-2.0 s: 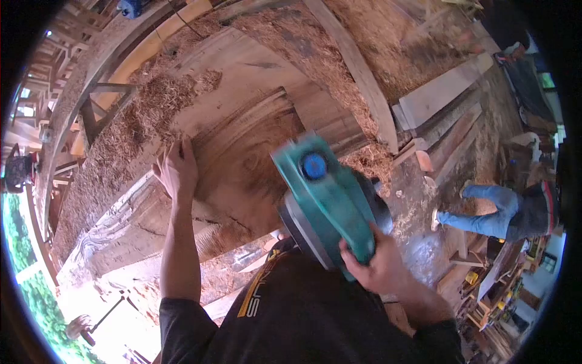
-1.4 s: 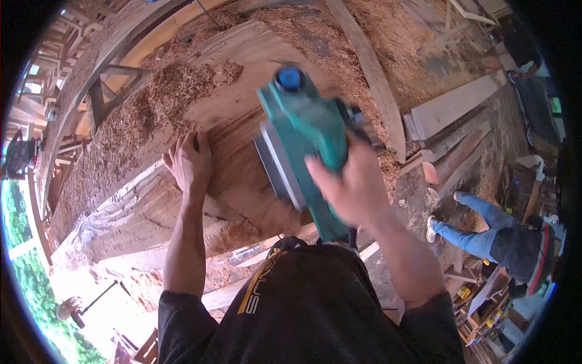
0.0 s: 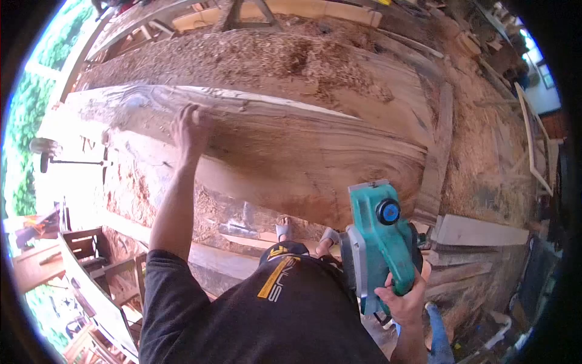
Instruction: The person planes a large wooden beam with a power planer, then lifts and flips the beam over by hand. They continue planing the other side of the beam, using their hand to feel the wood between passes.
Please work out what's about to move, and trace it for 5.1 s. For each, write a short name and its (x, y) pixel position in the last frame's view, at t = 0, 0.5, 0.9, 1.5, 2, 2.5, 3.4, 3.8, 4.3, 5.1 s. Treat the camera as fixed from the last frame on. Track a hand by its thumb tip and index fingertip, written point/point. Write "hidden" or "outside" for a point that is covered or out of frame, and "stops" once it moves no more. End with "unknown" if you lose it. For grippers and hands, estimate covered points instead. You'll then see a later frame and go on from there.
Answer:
teal electric hand planer: (382, 246) (264, 151) (310, 207) (281, 157) (280, 153) (331, 231) (342, 235) (286, 128) (335, 212) (312, 198)
left hand: (204, 111)/(197, 105) (178, 123)/(165, 119) (190, 137)/(173, 130) (196, 139)/(179, 129) stops
right hand: (382, 286)/(388, 276) (265, 150)/(278, 145) (323, 254)/(340, 221) (288, 169)/(308, 134) (291, 176)/(308, 138) (346, 289)/(360, 257) (357, 292)/(369, 261) (294, 129)/(303, 103) (350, 270)/(365, 237) (325, 255)/(341, 223)

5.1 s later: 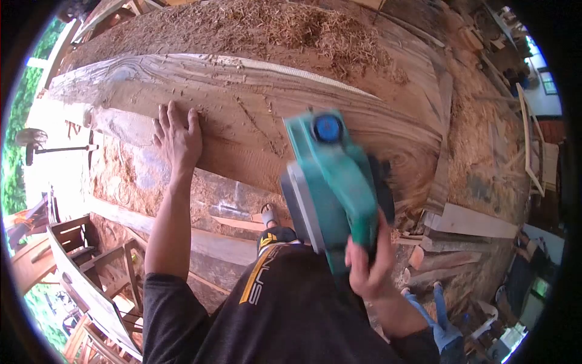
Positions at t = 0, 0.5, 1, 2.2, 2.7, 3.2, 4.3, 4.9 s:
teal electric hand planer: (336, 184) (333, 182) (299, 104) (368, 217) (326, 110) (347, 228) (336, 188) (358, 189)
right hand: (352, 250)/(369, 213) (352, 234)/(368, 199) (314, 109)/(325, 76) (377, 272)/(387, 238) (325, 112)/(334, 104) (360, 273)/(360, 257) (348, 237)/(357, 216) (375, 222)/(369, 211)

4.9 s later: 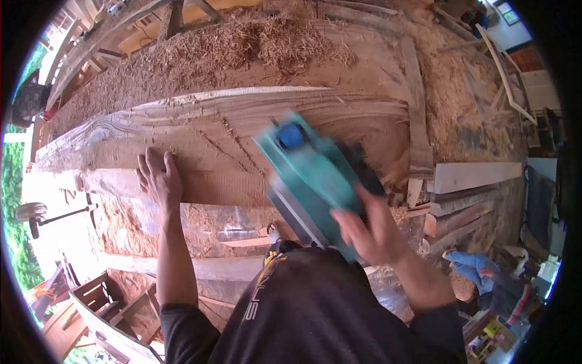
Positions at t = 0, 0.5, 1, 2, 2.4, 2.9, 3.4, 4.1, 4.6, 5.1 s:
teal electric hand planer: (316, 184) (288, 122) (376, 210) (401, 219) (347, 101) (437, 243) (423, 265) (152, 199) (174, 210) (104, 156)
right hand: (339, 211)/(337, 200) (290, 119)/(296, 125) (404, 252)/(397, 235) (423, 258)/(415, 242) (344, 72)/(342, 88) (447, 269)/(446, 263) (424, 289)/(440, 276) (154, 202)/(162, 193) (192, 247)/(196, 211) (101, 154)/(111, 127)

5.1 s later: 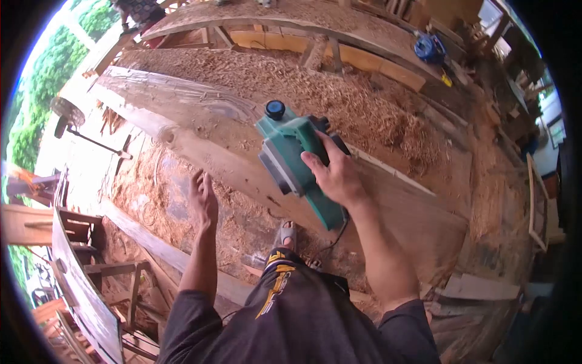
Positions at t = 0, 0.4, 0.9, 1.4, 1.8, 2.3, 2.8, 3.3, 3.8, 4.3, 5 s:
teal electric hand planer: (296, 155) (346, 215) (339, 210) (281, 179) (395, 225) (228, 154) (301, 179) (358, 206) (210, 123) (393, 209) (229, 121)
left hand: (207, 175)/(203, 170) (338, 184)/(315, 171) (274, 199)/(269, 190) (244, 217)/(256, 206) (248, 211)/(258, 205) (256, 211)/(262, 205) (274, 172)/(247, 165) (332, 185)/(316, 170) (214, 174)/(206, 170) (215, 175)/(213, 171) (214, 177)/(211, 172)
right hand: (305, 154)/(315, 135) (371, 240)/(375, 204) (372, 233)/(365, 198) (297, 174)/(286, 151) (437, 249)/(431, 224) (236, 143)/(233, 129) (333, 187)/(320, 162) (399, 225)/(392, 200) (206, 110)/(206, 103) (431, 229)/(425, 206) (228, 109)/(228, 101)

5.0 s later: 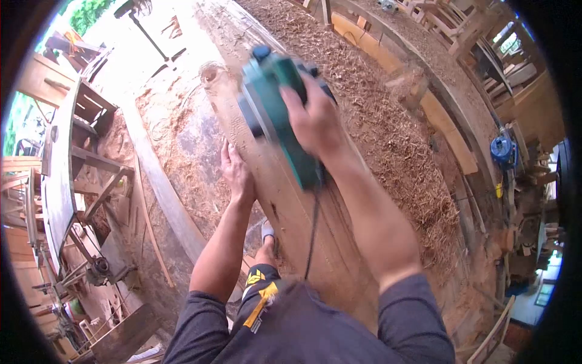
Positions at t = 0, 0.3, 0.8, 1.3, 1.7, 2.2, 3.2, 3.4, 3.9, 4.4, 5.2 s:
teal electric hand planer: (280, 102) (282, 114) (374, 324) (279, 163) (242, 78) (365, 323) (219, 52) (255, 119) (302, 208) (222, 46) (367, 251)
left hand: (230, 146)/(231, 138) (233, 147)/(232, 139) (231, 145)/(230, 137) (259, 268)/(259, 266) (214, 186)/(222, 191) (228, 142)/(225, 134) (195, 106)/(203, 105) (236, 86)/(229, 83) (292, 159)/(293, 140) (200, 113)/(205, 110) (216, 105)/(219, 104)
right hand: (288, 88)/(295, 78) (288, 100)/(291, 86) outside/(399, 343) (295, 172)/(303, 147) (237, 61)/(251, 49) outside/(390, 345) (220, 42)/(229, 38) (275, 142)/(282, 117) (337, 259)/(347, 227) (224, 32)/(233, 31) (390, 301)/(397, 275)

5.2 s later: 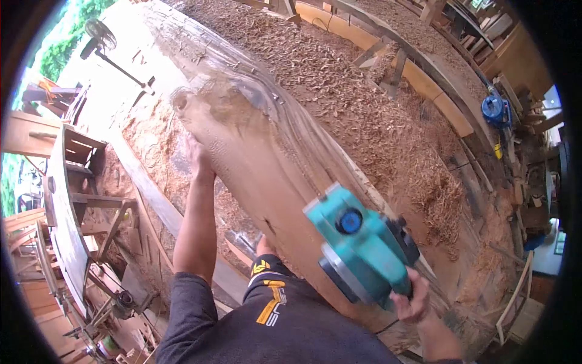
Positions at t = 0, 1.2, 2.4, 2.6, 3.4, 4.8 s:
teal electric hand planer: (364, 250) (376, 271) (219, 128) (317, 248) (169, 64) (161, 60)
left hand: (192, 133)/(196, 129) (192, 132)/(200, 130) (167, 129)/(180, 122) (170, 129)/(183, 122) (165, 126)/(180, 125) (198, 211)/(200, 218)
right hand: (393, 297)/(398, 269) (402, 316)/(409, 292) (239, 137)/(248, 121) (346, 301)/(350, 277) (165, 51)/(174, 51) (157, 46)/(166, 47)

